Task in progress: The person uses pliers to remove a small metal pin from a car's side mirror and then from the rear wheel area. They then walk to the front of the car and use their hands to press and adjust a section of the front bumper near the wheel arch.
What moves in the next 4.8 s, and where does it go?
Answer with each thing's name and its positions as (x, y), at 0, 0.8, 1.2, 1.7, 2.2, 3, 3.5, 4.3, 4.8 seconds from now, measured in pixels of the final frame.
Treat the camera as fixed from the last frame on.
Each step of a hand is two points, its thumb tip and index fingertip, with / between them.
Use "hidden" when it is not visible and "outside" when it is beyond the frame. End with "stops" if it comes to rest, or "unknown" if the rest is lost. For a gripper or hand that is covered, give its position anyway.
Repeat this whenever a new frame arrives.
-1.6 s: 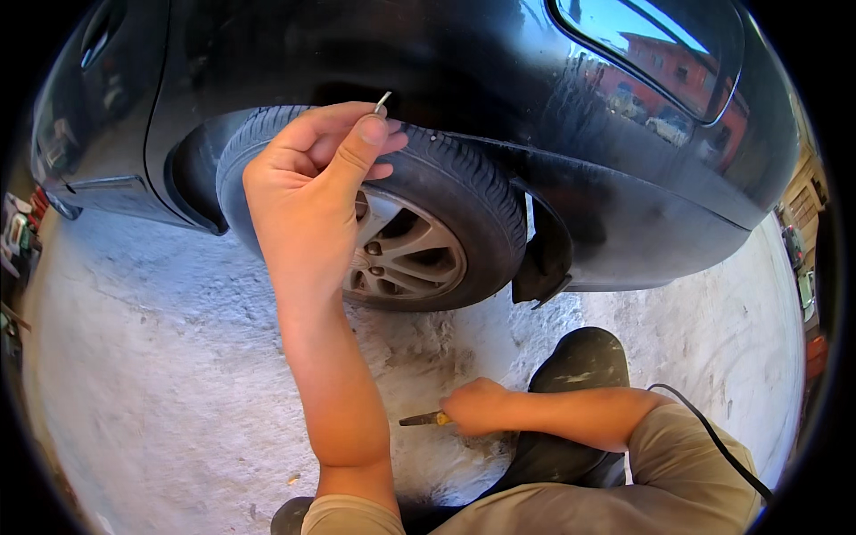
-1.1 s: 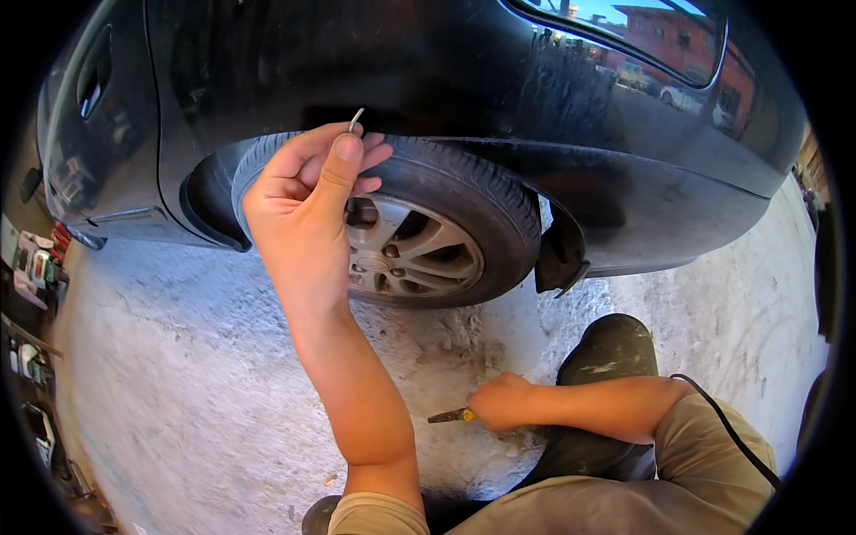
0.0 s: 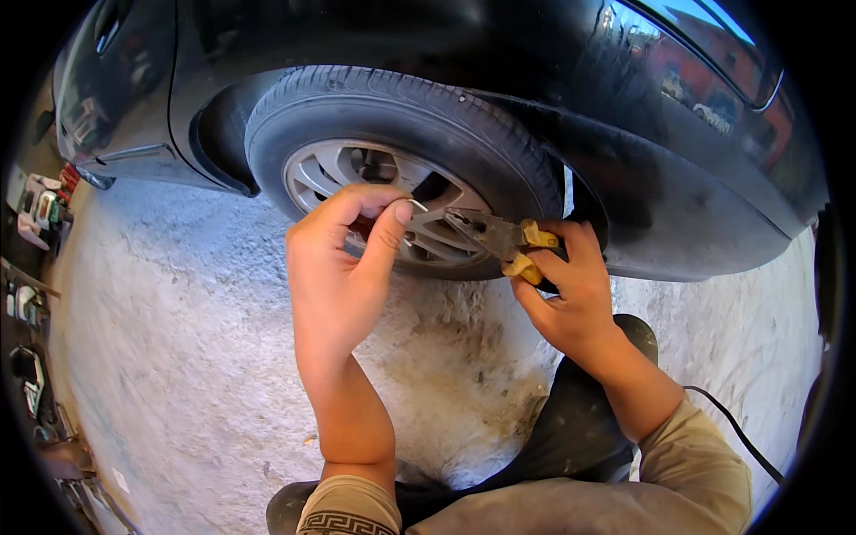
bent metal wire pin: (415, 203) (417, 202) (439, 211) (433, 204) (445, 204) (439, 220) (424, 236) (410, 260) (416, 263)
yellow and green handled pliers: (510, 241) (499, 239) (500, 240) (503, 239) (504, 240) (497, 253) (487, 264) (477, 272) (480, 273)
left hand: (406, 205)/(400, 204) (407, 204)/(404, 203) (427, 210)/(420, 209) (419, 203)/(415, 204) (435, 206)/(427, 208) (408, 213)/(425, 277) (402, 222)/(402, 276) (392, 244)/(360, 300) (395, 244)/(367, 299)
right hand: (524, 279)/(530, 258) (529, 284)/(521, 252) (527, 285)/(521, 253) (531, 282)/(524, 252) (532, 281)/(528, 252) (522, 285)/(529, 261) (522, 292)/(521, 269) (517, 284)/(511, 266) (520, 283)/(514, 268)

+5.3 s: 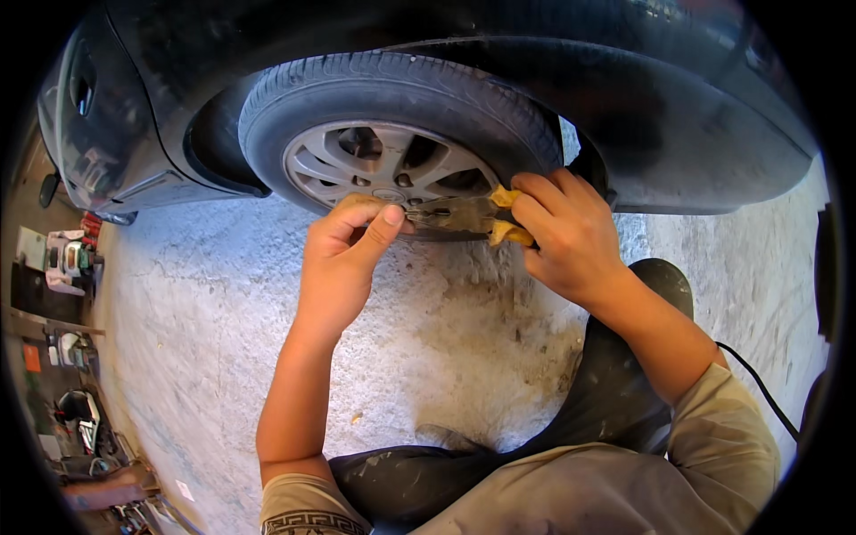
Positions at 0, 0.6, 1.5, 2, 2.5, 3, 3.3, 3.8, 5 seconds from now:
bent metal wire pin: (408, 214) (305, 50) (310, 45) (310, 39) (322, 29) (334, 35) (331, 35) (336, 33) (360, 34)
yellow and green handled pliers: (486, 217) (490, 218) (498, 218) (501, 218) (512, 218) (511, 218) (510, 218) (505, 221) (505, 223)
left hand: (397, 204)/(405, 228) (309, 68)/(320, 71) (315, 61)/(312, 68) (315, 58)/(309, 62) (321, 50)/(315, 51) (334, 52)/(324, 54) (327, 51)/(320, 51) (332, 51)/(324, 56) (360, 55)/(347, 60)
right hand: (529, 227)/(525, 210) (520, 248)/(506, 222) unknown

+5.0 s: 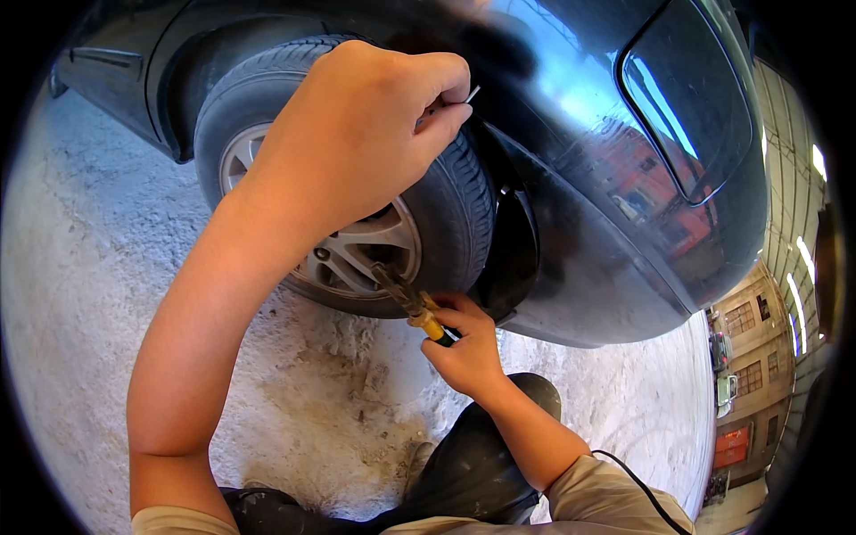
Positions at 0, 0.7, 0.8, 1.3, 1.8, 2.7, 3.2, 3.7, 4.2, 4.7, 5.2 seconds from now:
bent metal wire pin: (472, 95) (490, 112) (493, 113) (356, 196) (346, 254) (353, 273) (315, 292) hidden hidden hidden hidden
yellow and green handled pliers: (416, 308) (415, 309) (415, 308) (423, 310) (423, 293) (415, 310) (399, 334) (373, 372) (377, 375) (381, 375) (386, 375)
left hand: (455, 108)/(440, 102) (472, 123)/(459, 118) (473, 125)/(460, 120) (359, 177)/(353, 183) (347, 231)/(335, 242) (359, 250)/(347, 260) (347, 187)/(372, 226) (388, 262)/(387, 320) (387, 291)/(390, 333) (380, 295)/(394, 334) (374, 299)/(397, 333)
right hand: (432, 340)/(420, 314) (429, 341)/(422, 313) (429, 340)/(422, 313) (437, 349)/(415, 324) (441, 326)/(438, 301) (440, 329)/(447, 319) (430, 354)/(438, 331) (401, 386)/(398, 352) (406, 385)/(404, 359) (413, 380)/(407, 355) (418, 380)/(411, 355)

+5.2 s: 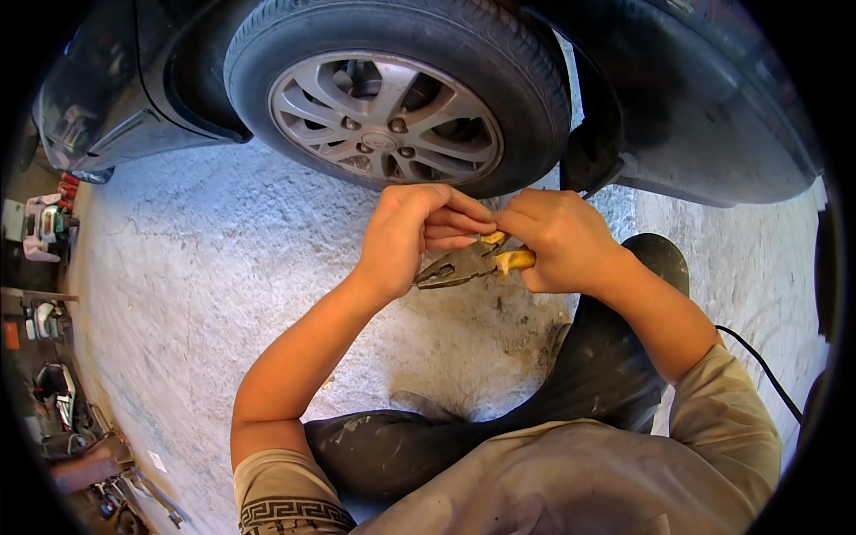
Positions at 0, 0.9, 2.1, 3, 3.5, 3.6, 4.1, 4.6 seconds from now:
bent metal wire pin: hidden (412, 199) (410, 166) (383, 156) (379, 150) (379, 152) (400, 168) (378, 180)
yellow and green handled pliers: (486, 258) (487, 221) (486, 230) (486, 231) (491, 243) (489, 255) (483, 250) (482, 259)
left hand: (439, 180)/(482, 210) (419, 206)/(413, 216) (401, 173)/(400, 164) (380, 143)/(385, 147) (395, 149)/(404, 151) (392, 153)/(404, 153) (398, 171)/(408, 153) (402, 188)/(406, 162)
right hand: (523, 258)/(506, 231) (531, 226)/(516, 193) (525, 281)/(495, 284) (532, 288)/(469, 266) (534, 299)/(480, 294) (534, 305)/(489, 307) (531, 302)/(483, 305) (547, 305)/(447, 319)

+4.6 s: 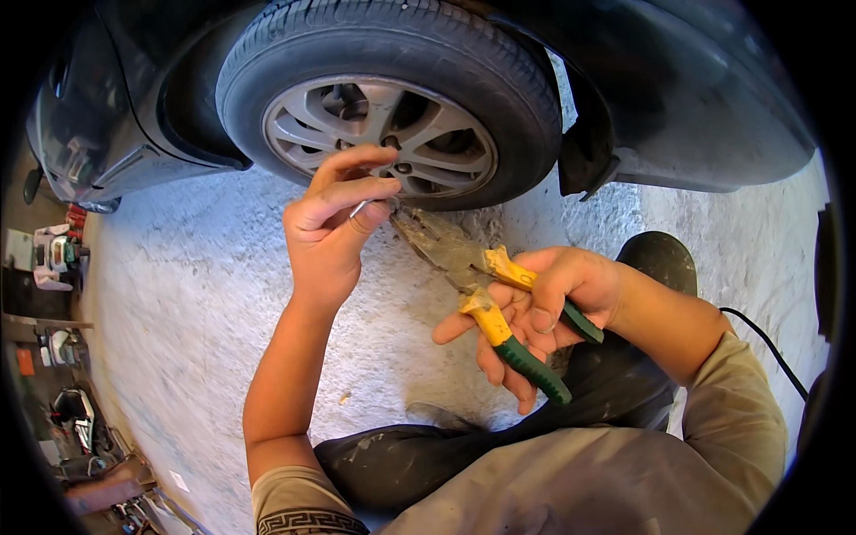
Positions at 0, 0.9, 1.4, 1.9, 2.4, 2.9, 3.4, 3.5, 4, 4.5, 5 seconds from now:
bent metal wire pin: (368, 205) (409, 191) (411, 188) (407, 195) (408, 203) (417, 275) (436, 365) (437, 357) (434, 313) (429, 292) (428, 276)
yellow and green handled pliers: (476, 274) (491, 233) (492, 233) (489, 237) (488, 239) (503, 286) (506, 354) (507, 353) (499, 338) stops
left hand: (392, 210)/(394, 184) (414, 214)/(402, 203) (399, 207)/(394, 202) (402, 217)/(392, 211) (403, 218)/(394, 213) (424, 325)/(433, 216) (388, 441)/(474, 331) (367, 419)/(471, 333) (365, 332)/(463, 313) (367, 298)/(455, 295) (382, 270)/(417, 312)
right hand: (543, 316)/(447, 335) (513, 265)/(487, 220) (516, 266)/(482, 214) (513, 267)/(478, 210) (511, 273)/(467, 228) (526, 319)/(498, 307) (527, 383)/(490, 381) (527, 386)/(490, 385) (522, 384)/(486, 386) (531, 387)/(486, 391) (537, 389)/(483, 388)

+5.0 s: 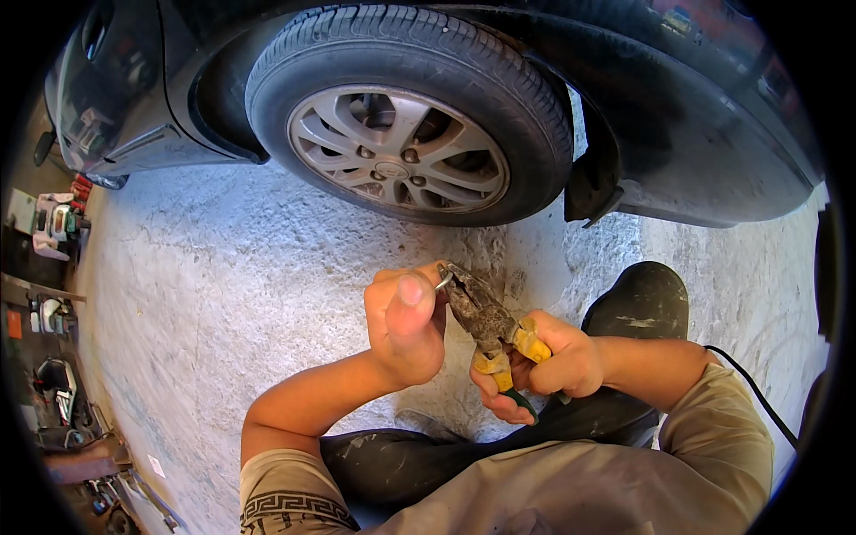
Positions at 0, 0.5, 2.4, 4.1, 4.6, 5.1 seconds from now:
bent metal wire pin: (443, 282) (433, 222) (365, 1) outside (289, 2) (262, 9)
yellow and green handled pliers: (503, 341) (509, 270) (500, 260) (493, 267) stops
left hand: (402, 272)/(427, 316) (412, 224)/(440, 219) (379, 16)/(362, 19) (324, 5)/(306, 16) (295, 6)/(287, 18) (271, 14)/(263, 29)
right hand: (534, 396)/(485, 392) (528, 294)/(505, 259) (524, 292)/(495, 245) (518, 298)/(487, 254) (516, 298)/(486, 254) (511, 298)/(481, 254)

